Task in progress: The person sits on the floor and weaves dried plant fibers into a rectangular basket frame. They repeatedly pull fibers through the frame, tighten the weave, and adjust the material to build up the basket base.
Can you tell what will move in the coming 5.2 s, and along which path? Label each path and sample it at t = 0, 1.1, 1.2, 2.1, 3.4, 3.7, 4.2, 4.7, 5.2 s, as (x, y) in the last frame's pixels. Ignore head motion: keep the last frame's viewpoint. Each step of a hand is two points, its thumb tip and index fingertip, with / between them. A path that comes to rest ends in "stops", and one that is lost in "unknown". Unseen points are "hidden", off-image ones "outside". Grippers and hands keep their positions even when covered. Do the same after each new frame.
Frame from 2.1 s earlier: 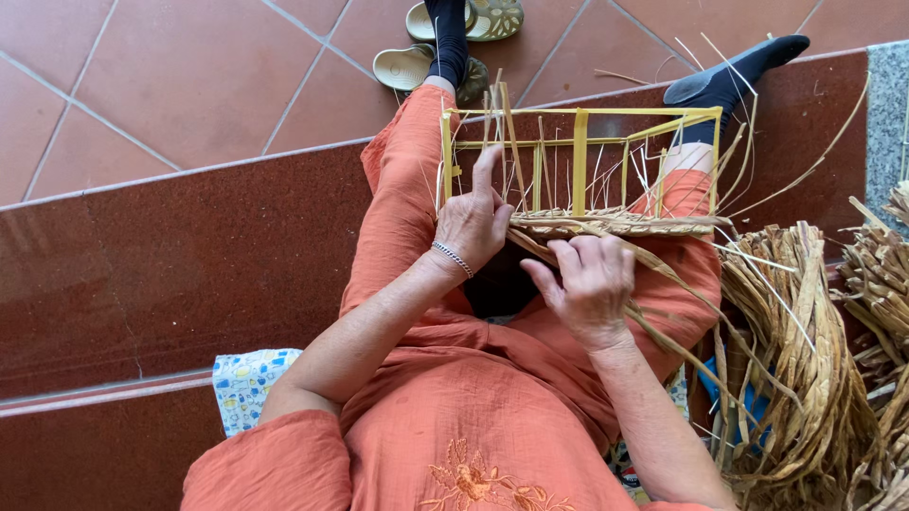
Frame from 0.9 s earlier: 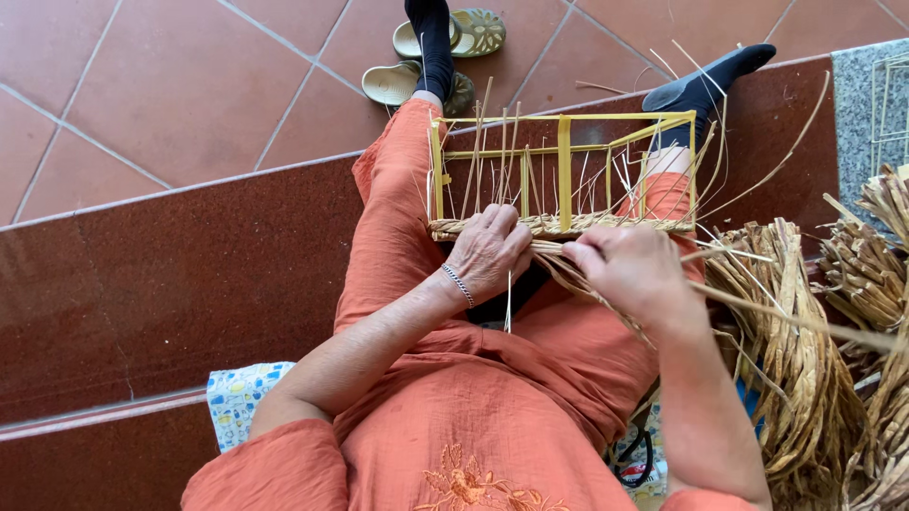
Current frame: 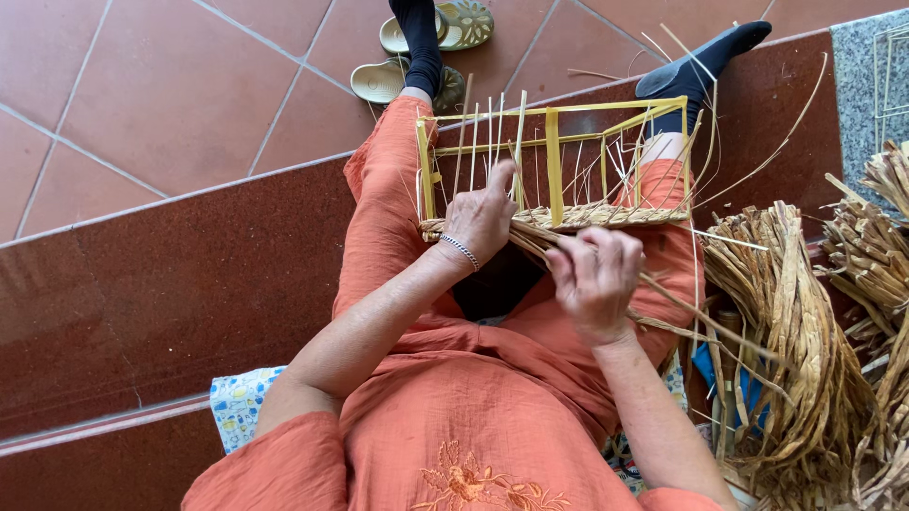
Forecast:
long dried fiber weaving strands: (639, 278) (679, 272) (691, 286) (677, 291) (631, 299) (617, 274) (616, 239) (531, 157) (523, 150)
left hand: (508, 204)/(508, 173) (530, 265)/(540, 230) (548, 248)/(538, 228) (536, 224)/(534, 219) (535, 206)/(544, 196) (528, 226)/(550, 210) (536, 200)/(530, 187) (539, 213)/(531, 216) (530, 230)/(539, 198)
right hand: (546, 249)/(568, 242) (572, 229)/(566, 223) (576, 237)/(582, 241) (549, 223)/(568, 221) (562, 280)/(563, 269) (614, 287)/(615, 260) (746, 269)/(744, 268) (559, 179)/(557, 162) (552, 188)/(554, 192)

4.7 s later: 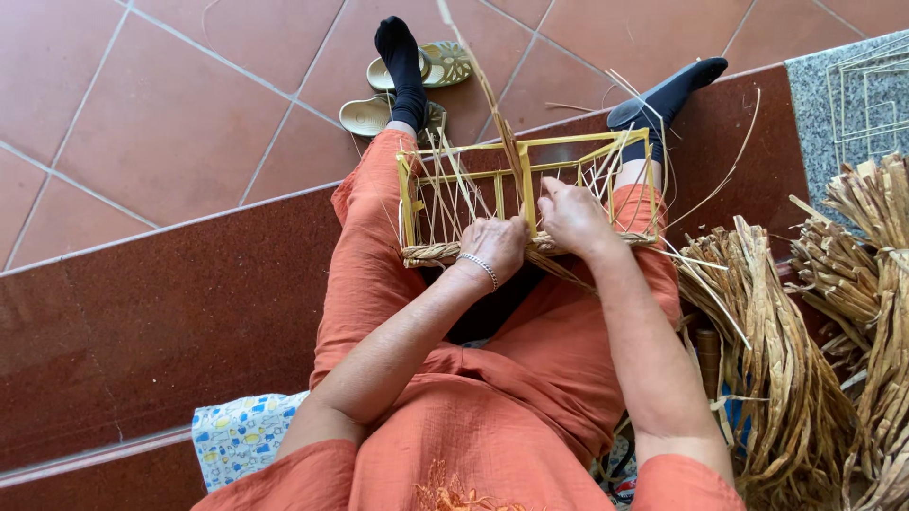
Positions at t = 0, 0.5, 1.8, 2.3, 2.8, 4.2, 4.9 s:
long dried fiber weaving strands: (514, 177) (505, 172) (537, 199) (573, 258) (565, 281) (611, 339) (634, 339)
left hand: (524, 231)/(517, 234) (514, 247)/(521, 217) (490, 262)/(506, 243) (408, 217)/(402, 227) (414, 214)/(404, 193) (490, 280)/(511, 273) (496, 284)/(514, 273)
right hand: (541, 198)/(539, 182) (535, 207)/(538, 210) (564, 232)/(561, 235) (575, 247)/(566, 260) (573, 279)/(558, 277) (777, 340)/(793, 341) (773, 377)/(771, 376)

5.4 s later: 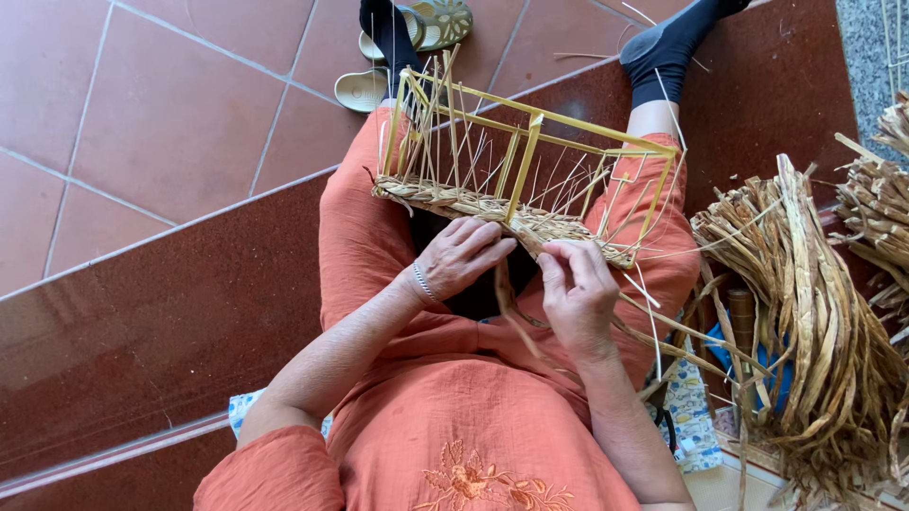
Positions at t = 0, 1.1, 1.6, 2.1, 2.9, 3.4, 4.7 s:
long dried fiber weaving strands: (632, 309) (638, 291) (644, 297) (633, 296) (615, 299) (578, 272) (628, 318)
left hand: (490, 260)/(509, 242) (512, 234)/(530, 215) (514, 232)/(535, 216) (531, 250)/(526, 231) (525, 224)/(522, 212) (536, 208)/(528, 177) (534, 221)/(534, 220)
right hand: (545, 255)/(552, 247) (553, 235)/(551, 224) (553, 264)/(551, 238) (548, 241)/(559, 239) (552, 248)/(574, 259) (575, 270)/(589, 249) (542, 290)/(561, 272)

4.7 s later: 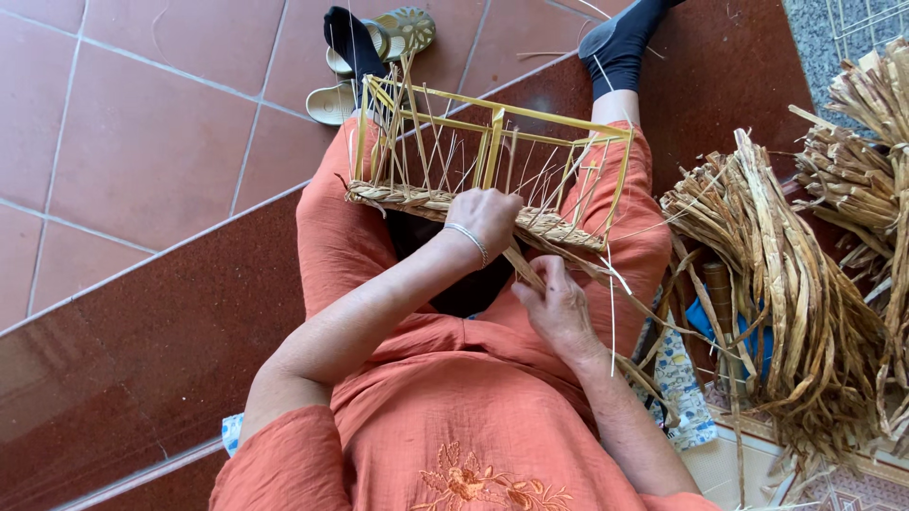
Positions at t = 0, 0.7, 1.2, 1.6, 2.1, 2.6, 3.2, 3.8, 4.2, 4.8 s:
long dried fiber weaving strands: (604, 305) (603, 311) (592, 298) (571, 292) (586, 304) (617, 305) (614, 298) (608, 292) (605, 286) (590, 285)
left hand: (505, 220)/(505, 219) (499, 257)/(530, 228) (525, 247)/(533, 220) (505, 252)/(518, 241) (525, 209)/(526, 171) (521, 199)/(524, 189) (516, 252)/(542, 225) (537, 261)/(553, 224) (532, 258)/(528, 239) (522, 260)/(526, 252)
right hand: (518, 286)/(535, 267) (521, 275)/(512, 254) (553, 246)/(551, 235) (544, 234)/(570, 235) (545, 259)/(562, 259) (546, 255)/(549, 245) (531, 261)/(536, 246) (561, 259)/(568, 259) (551, 251)/(567, 243) (551, 229)/(565, 235)

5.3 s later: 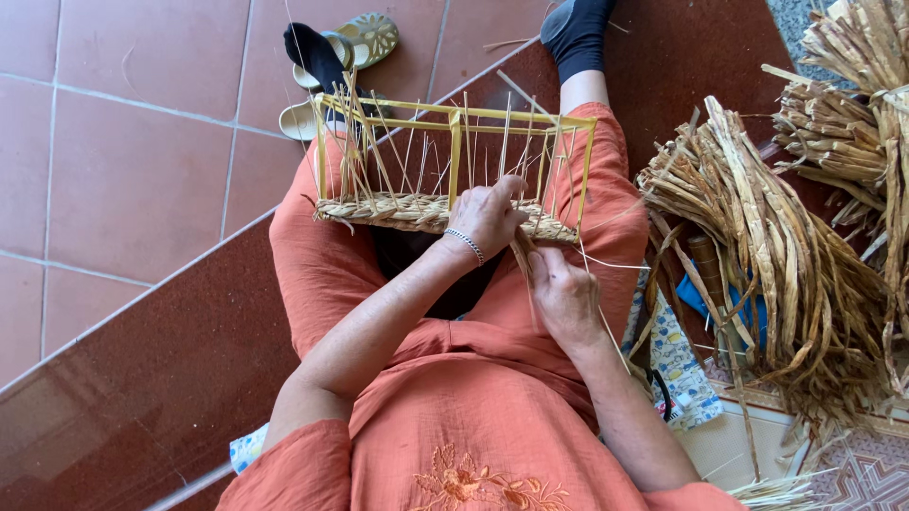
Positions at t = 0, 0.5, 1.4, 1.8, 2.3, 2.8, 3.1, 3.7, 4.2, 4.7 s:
long dried fiber weaving strands: (575, 291) (566, 281) (574, 283) (605, 300) (667, 308) (708, 300) (685, 263) (636, 308) (614, 271) (627, 286)
left hand: (524, 215)/(519, 184) (521, 211)/(513, 195) (512, 213)/(510, 208) (517, 217)/(526, 205) (528, 256)/(545, 227) (527, 251)/(545, 225) (523, 251)/(531, 234) (534, 218)/(533, 168) (538, 227)/(543, 215) (524, 249)/(558, 223)
right hand: (533, 255)/(538, 254) (587, 226)/(590, 214) (616, 167)/(622, 168) (533, 272)/(549, 248) (568, 274)/(570, 258) (586, 257)/(583, 261) (559, 240)/(577, 231) (599, 302)/(599, 296) (585, 303)/(595, 290) (543, 268)/(550, 250)

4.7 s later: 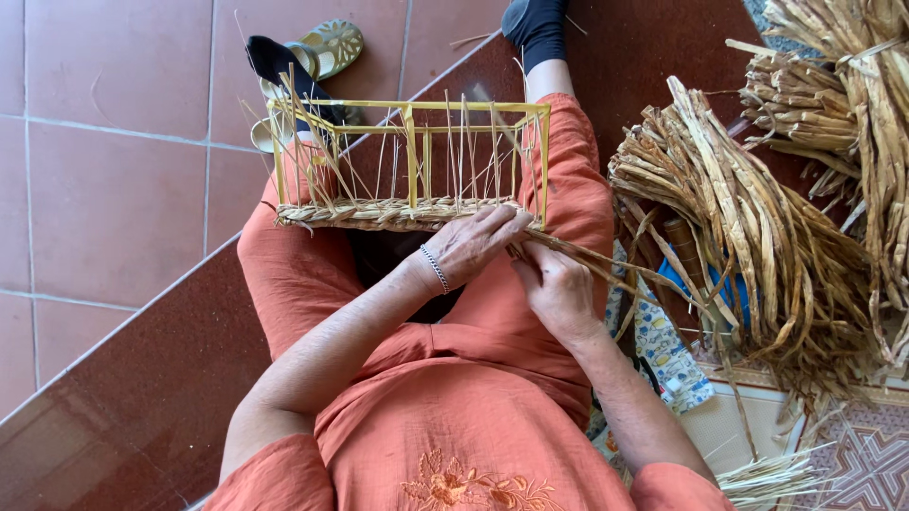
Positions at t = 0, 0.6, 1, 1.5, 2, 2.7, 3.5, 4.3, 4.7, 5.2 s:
yellow wire basket frame with woven base: (411, 165) (388, 167) (384, 174) (395, 164) (403, 165) (409, 155) (409, 161) stops
long dried fiber weaving strands: (604, 273) (620, 263) (568, 273) (566, 270) (572, 263) (629, 276) (604, 237) (693, 168) (546, 121) (554, 91)
left hand: (498, 243)/(529, 214) (500, 232)/(501, 227) (499, 233)/(502, 217) (503, 226)/(502, 220) (507, 236)/(507, 230) (501, 246)/(508, 239) (514, 203)/(514, 160) (528, 222)/(531, 208) (523, 198)/(515, 181) (517, 201)/(506, 175)
right hand: (518, 261)/(523, 242) (521, 223)/(526, 216) (504, 222)/(517, 227) (571, 193)/(582, 207) (684, 100)/(682, 108) (524, 228)/(537, 229) (551, 233)/(570, 224) (587, 168)/(578, 167) (545, 178)/(540, 164) (544, 199)/(533, 184)

